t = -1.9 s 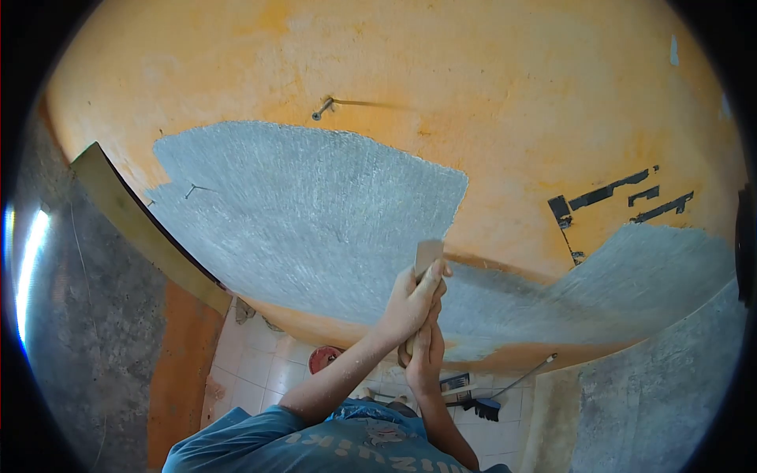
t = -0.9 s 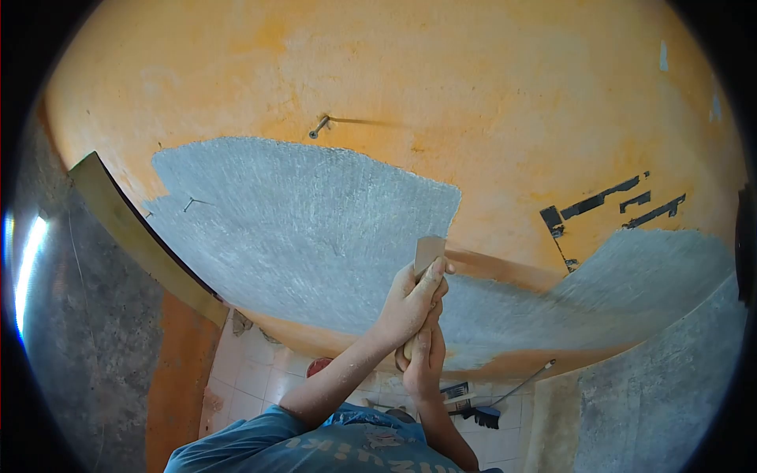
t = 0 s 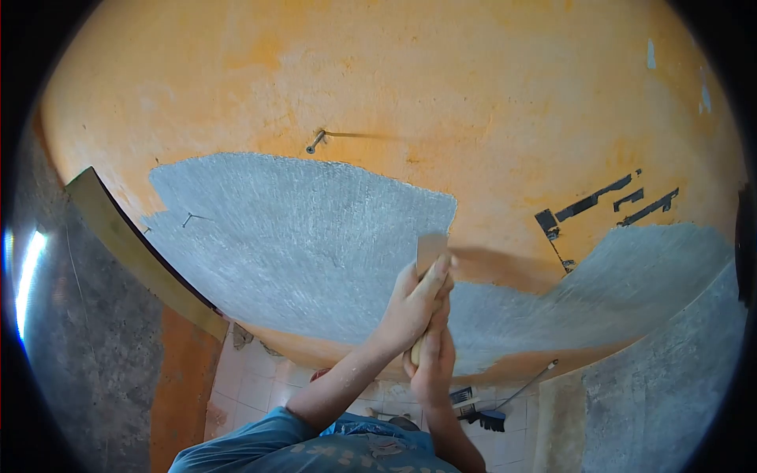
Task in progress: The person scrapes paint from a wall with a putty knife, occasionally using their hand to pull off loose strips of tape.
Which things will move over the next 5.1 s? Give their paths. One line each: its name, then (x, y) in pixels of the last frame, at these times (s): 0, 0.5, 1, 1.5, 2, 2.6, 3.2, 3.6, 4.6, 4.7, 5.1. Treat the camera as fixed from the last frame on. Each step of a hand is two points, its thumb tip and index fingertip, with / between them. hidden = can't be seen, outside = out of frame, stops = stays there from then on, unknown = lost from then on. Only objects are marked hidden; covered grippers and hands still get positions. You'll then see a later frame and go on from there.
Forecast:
putty knife with wooden handle: (429, 259) (431, 259) (430, 263) (444, 250) (520, 279) (447, 276) (419, 297) (418, 297) (420, 287) (418, 292) (423, 279)
left hand: (446, 255)/(456, 267) (451, 252)/(462, 260) (449, 252)/(460, 264) (463, 244)/(473, 266) (534, 277)/(539, 292) (460, 270)/(472, 287) (428, 294)/(438, 311) (428, 294)/(435, 312) (430, 291)/(439, 305) (430, 288)/(438, 303) (434, 284)/(442, 299)
right hand: (438, 327)/(415, 322) (440, 325)/(418, 316) (437, 326)/(418, 316) (461, 302)/(437, 309) (522, 325)/(508, 330) (454, 328)/(434, 324) (419, 338)/(408, 339) (418, 338)/(409, 337) (423, 331)/(406, 327) (422, 333)/(404, 327) (427, 326)/(405, 326)

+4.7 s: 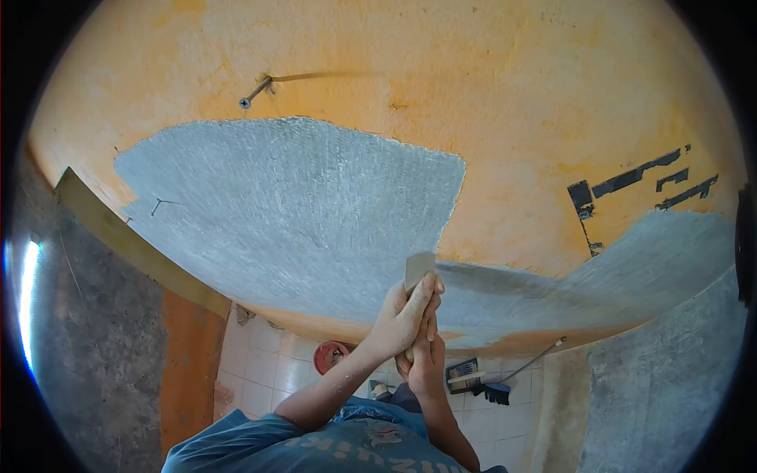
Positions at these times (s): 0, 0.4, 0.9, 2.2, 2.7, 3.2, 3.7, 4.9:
putty knife with wooden handle: (418, 276) (422, 262) (424, 254) (424, 257) (426, 255) (424, 257) (420, 265) (421, 276)
left hand: (431, 273)/(442, 290) (435, 270)/(446, 287) (440, 257)/(453, 274) (441, 260)/(454, 274) (443, 250)/(457, 263) (440, 249)/(452, 266) (439, 261)/(447, 283) (439, 272)/(444, 291)
right hand: (422, 326)/(402, 315) (427, 320)/(401, 318) (431, 319)/(404, 321) (435, 320)/(407, 340) (434, 320)/(405, 331) (430, 323)/(403, 330) (420, 329)/(397, 332) (416, 334)/(404, 333)

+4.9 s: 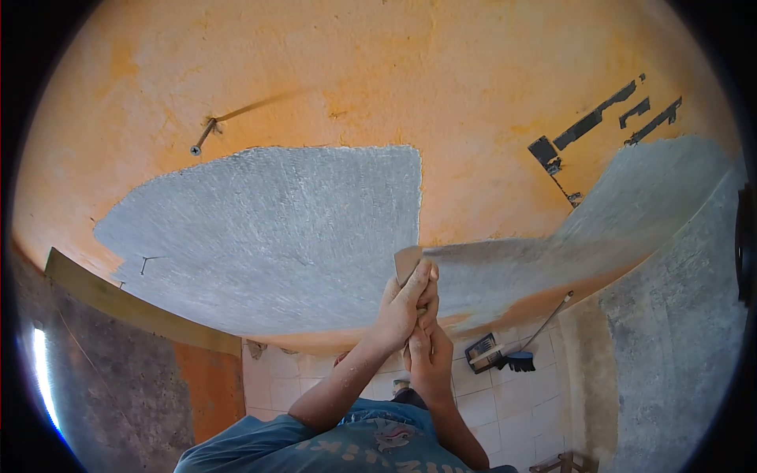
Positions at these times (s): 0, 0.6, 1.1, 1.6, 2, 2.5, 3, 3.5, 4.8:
putty knife with wooden handle: (408, 268) (408, 267) (408, 270) (409, 269) (407, 258) (408, 257) (409, 247) stops
left hand: (424, 260)/(435, 278) (424, 263)/(436, 276) (424, 263)/(436, 277) (425, 262)/(436, 277) (425, 252)/(437, 270) (429, 247)/(439, 265) (430, 233)/(440, 253) (429, 237)/(444, 251) (431, 234)/(447, 244)

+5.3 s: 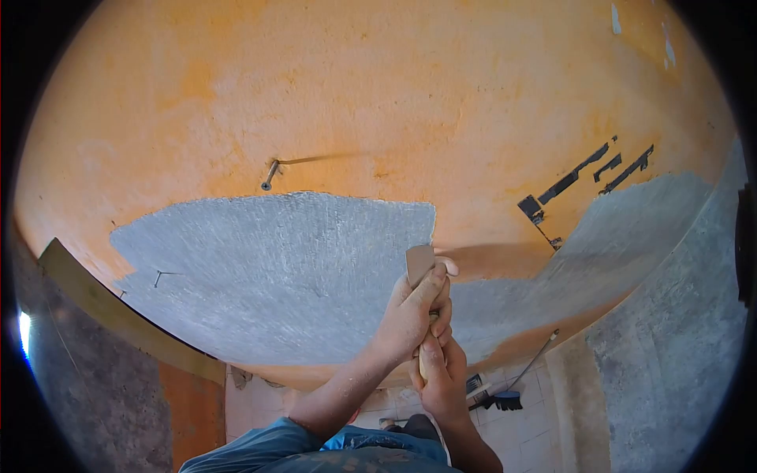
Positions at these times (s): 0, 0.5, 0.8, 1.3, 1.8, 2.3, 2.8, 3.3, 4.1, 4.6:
putty knife with wooden handle: (420, 268) (422, 251) (423, 242) (422, 247) (417, 244) (512, 285) (617, 242) (624, 235) stops
left hand: (444, 259)/(454, 270) (448, 243)/(462, 252) (449, 241)/(461, 254) (451, 239)/(465, 246) (442, 234)/(456, 253) (452, 258)/(468, 252) (527, 245)/(536, 218) (513, 238)/(530, 211) stops
right hand: (430, 335)/(415, 336) (439, 325)/(420, 328) (438, 328)/(421, 331) (440, 325)/(418, 326) (423, 326)/(411, 318) (513, 314)/(521, 283) (619, 260)/(622, 236) (626, 260)/(631, 233) (629, 263)/(630, 238) (632, 258)/(635, 232)

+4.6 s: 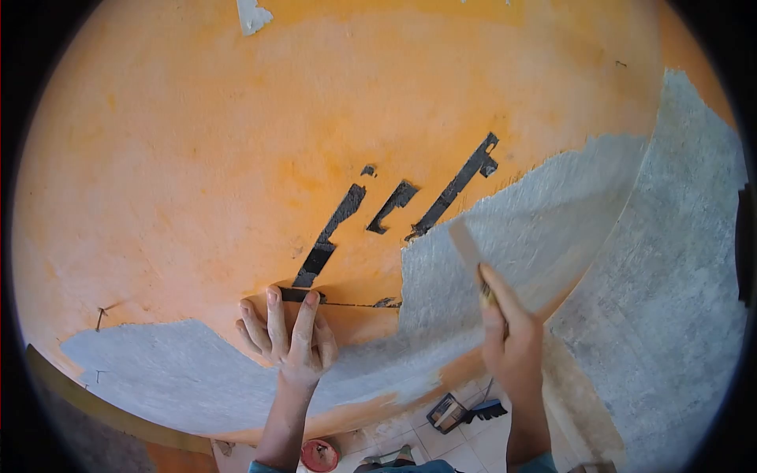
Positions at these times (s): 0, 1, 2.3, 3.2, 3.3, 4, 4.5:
putty knife with wooden handle: (479, 274) (263, 381) (170, 355) (173, 356) (169, 355) (152, 345) (160, 345)
left hand: (308, 321)/(310, 293) (263, 396)/(272, 362) (166, 360)/(189, 367) (169, 353)/(189, 365) (166, 343)/(185, 359) (147, 337)/(169, 368) (162, 341)/(181, 370)
right hand: (492, 305)/(490, 268) (289, 405)/(284, 374) (205, 410)/(204, 417) (211, 411)/(209, 416) (205, 410)/(205, 418) (190, 394)/(191, 397) (191, 400)/(198, 411)

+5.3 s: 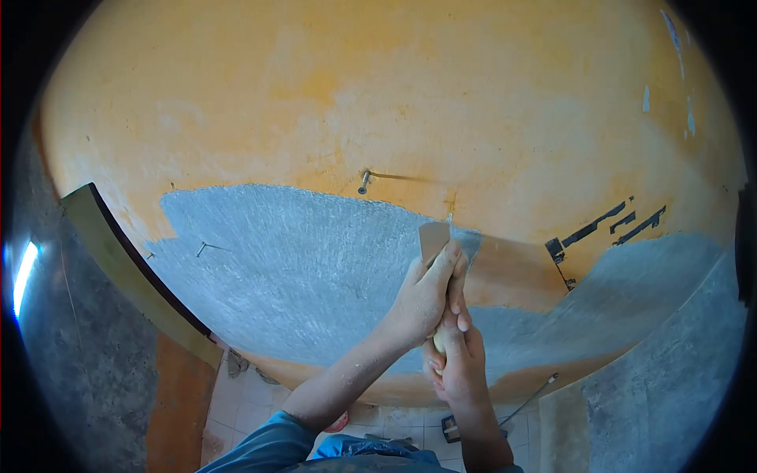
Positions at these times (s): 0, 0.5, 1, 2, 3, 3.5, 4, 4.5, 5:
putty knife with wooden handle: (434, 248) (435, 245) (439, 224) (446, 212) (440, 229) (445, 215) (442, 242) (441, 249) (442, 241)
left hand: (456, 244)/(458, 275) (460, 234)/(459, 266) (465, 217)/(464, 252) (475, 202)/(476, 237) (463, 230)/(466, 259) (470, 206)/(475, 240) (466, 234)/(470, 266) (464, 242)/(467, 271) (466, 232)/(474, 262)
right hand: (452, 312)/(431, 327) (456, 306)/(432, 322) (454, 296)/(433, 311) (468, 287)/(441, 304) (456, 303)/(433, 321) (468, 286)/(440, 302) (461, 305)/(434, 320) (451, 326)/(427, 321) (458, 321)/(436, 320)

